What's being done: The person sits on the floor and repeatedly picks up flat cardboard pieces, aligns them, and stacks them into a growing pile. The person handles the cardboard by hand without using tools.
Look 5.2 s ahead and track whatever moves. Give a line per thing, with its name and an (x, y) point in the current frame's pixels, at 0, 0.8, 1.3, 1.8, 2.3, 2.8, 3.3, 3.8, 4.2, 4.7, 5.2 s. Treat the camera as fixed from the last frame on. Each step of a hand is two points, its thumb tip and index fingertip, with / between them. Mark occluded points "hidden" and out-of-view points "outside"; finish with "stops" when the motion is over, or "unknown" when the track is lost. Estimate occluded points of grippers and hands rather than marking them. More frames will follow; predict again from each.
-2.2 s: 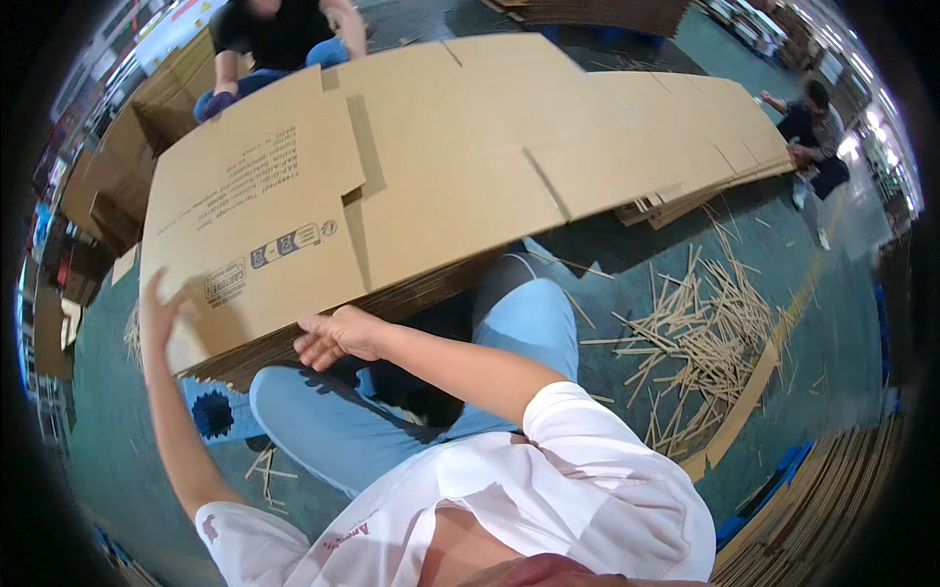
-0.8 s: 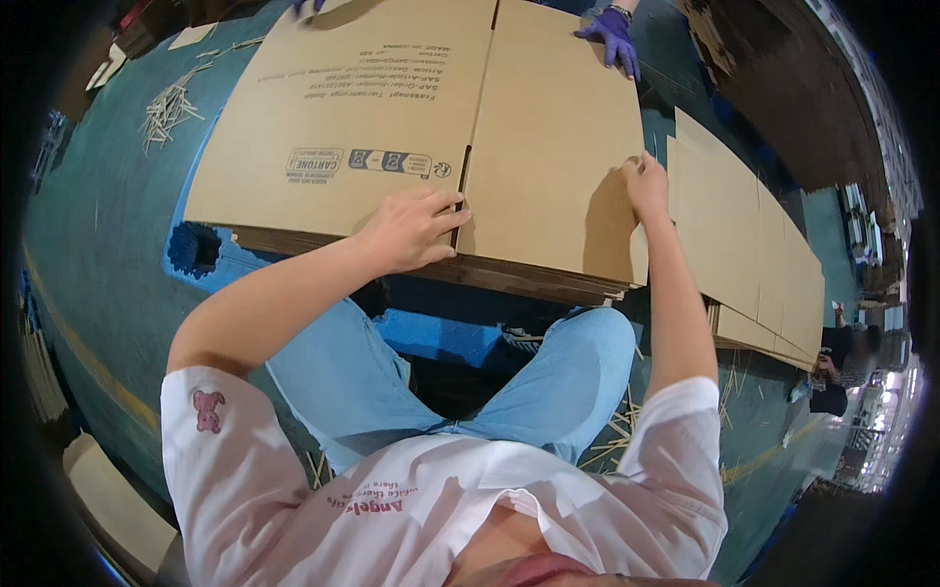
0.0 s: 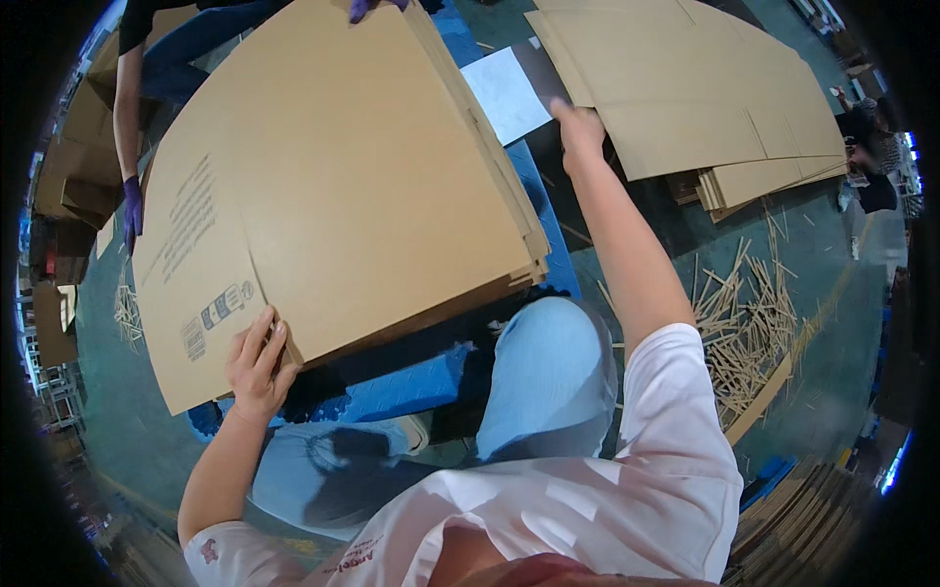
flat printed cardboard box blank: (301, 183) (312, 195) (252, 165) (243, 164) (286, 194) (288, 179) (288, 179) (288, 179) (288, 179) hidden hidden
white paper sheet: (504, 95) (654, 176) (640, 260) (489, 296) (440, 341) (451, 364) stops
flat printed cardboard box blank: (712, 88) (712, 88) (712, 88) (712, 88) (712, 88) (744, 124) (744, 109) (810, 253) (734, 265) (611, 205) (337, 222)
left hand: (290, 363)/(282, 325) (284, 360)/(272, 319) (212, 334)/(203, 302) (199, 332)/(185, 304) (326, 371)/(308, 330) (380, 367)/(406, 335) (476, 471)/(486, 466) (652, 321)/(643, 289) (610, 405)/(619, 364) (132, 363)/(123, 320) (333, 381)/(320, 328)
right hand: (544, 100)/(552, 108) (698, 199)/(696, 178) (702, 260)/(684, 220) (562, 262)/(552, 218) (453, 223)/(504, 166) (669, 197)/(692, 166) (690, 173)/(700, 155) unknown

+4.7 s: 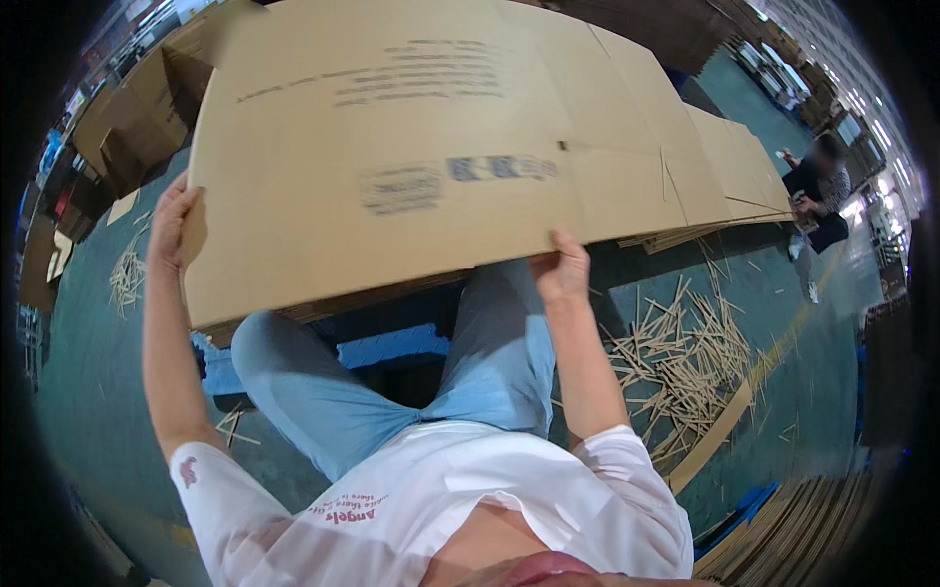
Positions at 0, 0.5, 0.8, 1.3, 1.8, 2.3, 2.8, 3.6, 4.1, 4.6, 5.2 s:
flat printed cardboard box blank: (507, 139) (370, 167) (370, 153) (325, 161) (316, 187) (346, 197) (349, 219) (364, 206) stops
flat printed cardboard box blank: (734, 161) (734, 161) (734, 161) (734, 161) (734, 161) (734, 161) (734, 161) (734, 161) (734, 161) (734, 161) (656, 114)
left hand: (199, 197)/(207, 174) (329, 285)/(336, 237) (429, 196)/(425, 154) (352, 277)/(360, 249) (259, 244)/(254, 228) (158, 236)/(171, 245) (156, 249)/(152, 267) (336, 495)/(331, 502) (316, 424)/(312, 431) (333, 421)/(328, 426) (267, 300)/(270, 298)
right hand: (555, 228)/(548, 213) (534, 243)/(520, 252) (619, 158)/(608, 160) (467, 106)/(457, 82) (387, 236)/(360, 215) (452, 95)/(466, 102) (444, 108)/(463, 108) (577, 461)/(582, 461) (548, 461)/(559, 454) (576, 191)/(586, 172) (671, 219)/(682, 209)

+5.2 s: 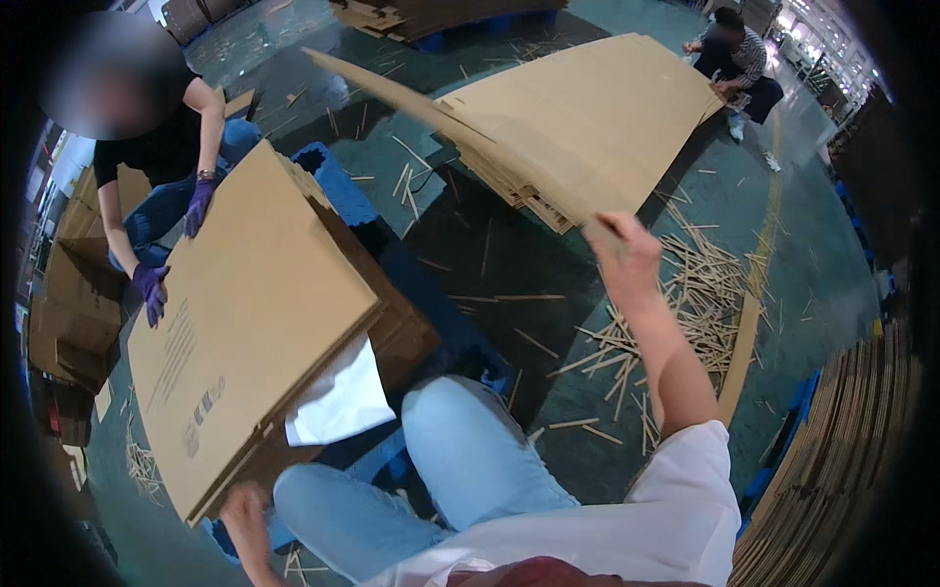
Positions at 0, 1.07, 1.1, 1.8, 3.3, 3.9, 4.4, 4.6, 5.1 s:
flat printed cardboard box blank: (499, 154) (649, 297) (626, 291) (251, 267) (203, 353) (234, 327) (240, 342) (236, 337) (241, 316)
left hand: (252, 495)/(254, 490) (482, 528)/(458, 482) (454, 540)/(425, 496) (135, 480)/(116, 470) (279, 410)/(260, 398) (280, 420)/(249, 394) (286, 426)/(255, 394) (285, 423)/(259, 391) (275, 437)/(253, 406)
right hand: (593, 232)/(602, 214) (629, 354)/(605, 338) (628, 352)/(603, 334) (262, 487)/(252, 471) (324, 340)/(288, 345) (292, 152)/(296, 164) (302, 171)/(328, 169) (307, 171)/(327, 171) (487, 213)/(490, 195)

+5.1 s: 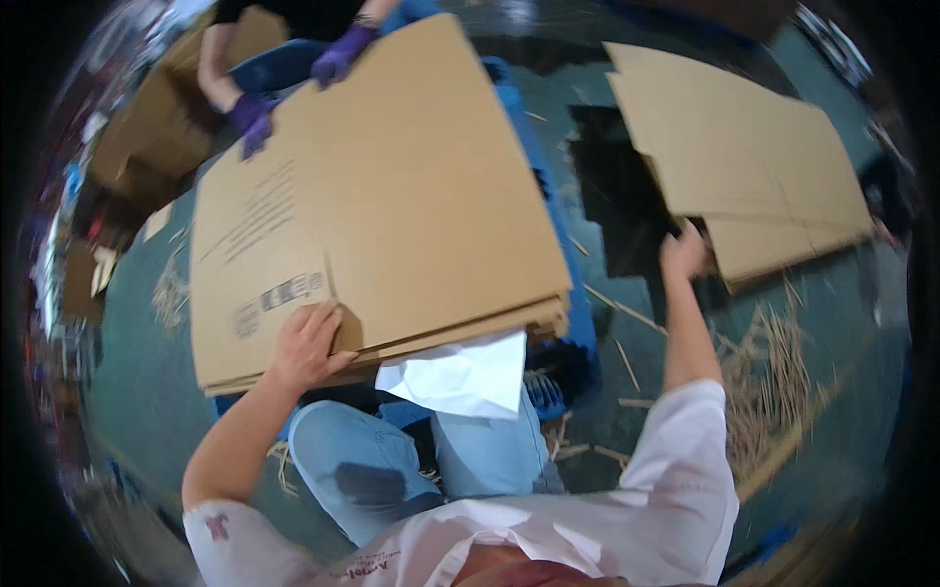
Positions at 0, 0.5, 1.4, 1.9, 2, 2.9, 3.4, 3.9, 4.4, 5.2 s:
flat printed cardboard box blank: (374, 205) (338, 210) (338, 210) (338, 210) (338, 210) (338, 210) hidden hidden hidden hidden
flat printed cardboard box blank: (742, 147) (714, 143) (885, 150) (796, 304) (773, 316) (683, 373) (451, 169) (336, 223) (359, 180) (320, 214)
left hand: (349, 354)/(340, 313) (367, 355)/(351, 314) (621, 465)/(636, 414) (654, 431)/(674, 394) (646, 473)/(692, 422) (418, 567)/(437, 501) (163, 358)/(137, 334) (338, 374)/(335, 336) (347, 344)/(346, 318) (342, 354)/(339, 329)
right hand: (673, 235)/(685, 219) (698, 216)/(702, 204) unknown

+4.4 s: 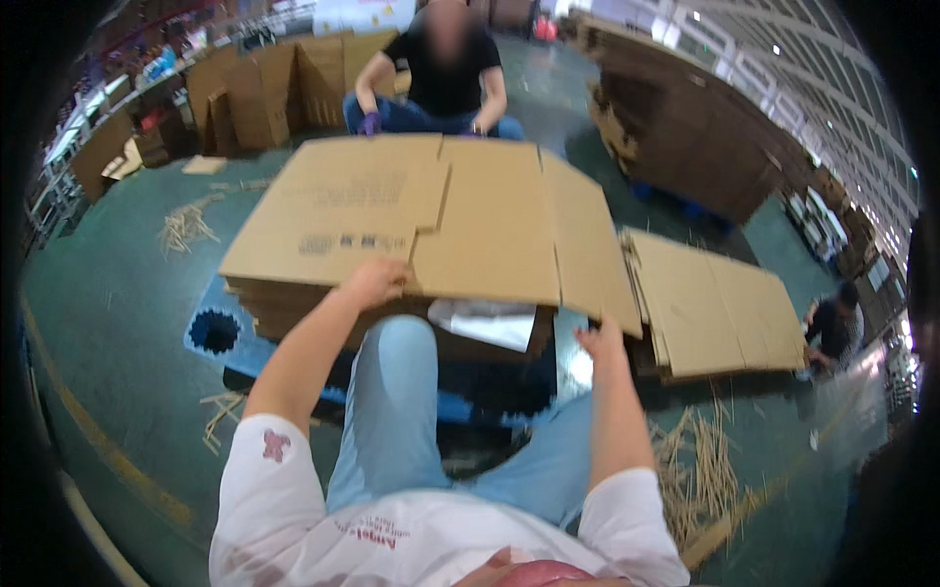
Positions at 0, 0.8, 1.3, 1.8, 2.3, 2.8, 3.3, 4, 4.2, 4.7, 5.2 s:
flat printed cardboard box blank: (433, 213) (407, 218) (410, 224) (419, 246) (424, 258) (415, 249) (429, 229) (420, 223) stops
flat printed cardboard box blank: (720, 308) (720, 308) (720, 308) (720, 308) (720, 308) (720, 308) (720, 308) (661, 307) (665, 295) (732, 278) (677, 361)
left hand: (400, 293)/(407, 277) (393, 299)/(400, 281) (405, 290)/(407, 254) (407, 297)/(415, 262) (409, 307)/(417, 273) (405, 307)/(413, 270) (402, 297)/(408, 268) (401, 293)/(397, 266) (404, 291)/(400, 264) (546, 325)/(552, 293) (603, 362)/(597, 361)
right hand: (603, 302)/(596, 311) (535, 258)/(536, 240) (495, 296)/(472, 265) (552, 189)/(554, 196) (556, 176)/(553, 191) (538, 181)/(550, 193) (574, 241)/(578, 235) (612, 349)/(615, 337) (621, 331)/(626, 318) (831, 267)/(841, 272) (743, 453)/(738, 448)

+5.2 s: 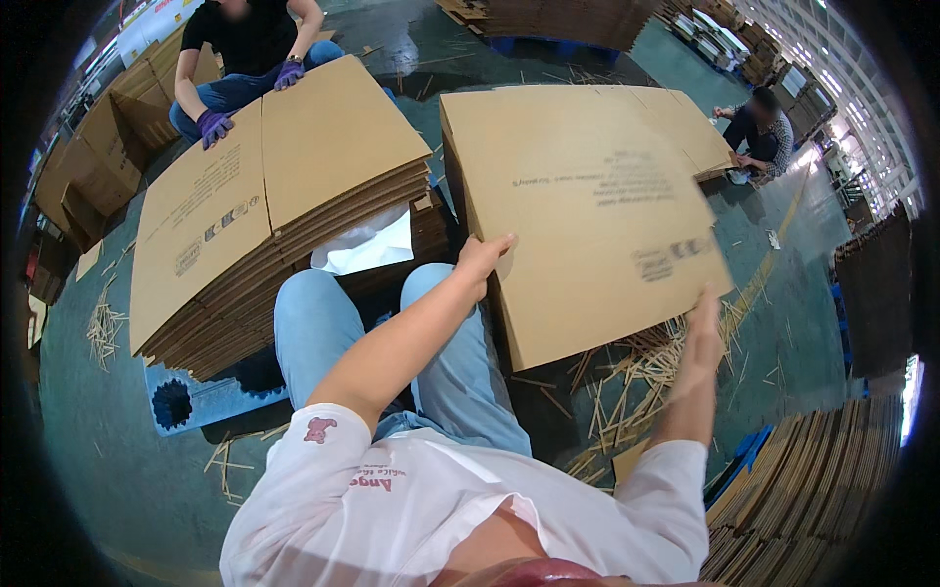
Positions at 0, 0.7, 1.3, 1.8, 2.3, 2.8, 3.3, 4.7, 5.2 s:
flat printed cardboard box blank: (602, 198) (606, 223) (403, 99) (263, 176) (274, 169) (247, 177) (266, 178) (291, 173) (291, 173)
left hand: (511, 235)/(507, 235) (480, 331)/(480, 293) (127, 229)/(121, 214) (284, 271)/(284, 229) (286, 254)/(284, 244) (290, 255)/(279, 239) (291, 257)/(284, 219) (271, 263)/(272, 230) (257, 269)/(262, 234)
right hand: (709, 277)/(701, 272) (582, 340)/(561, 320) (342, 245)/(331, 223) (320, 240)/(322, 236) (547, 107)/(547, 110) (353, 195)/(325, 184) (400, 78)/(407, 71) (519, 179)/(526, 165) (544, 194)/(546, 185)

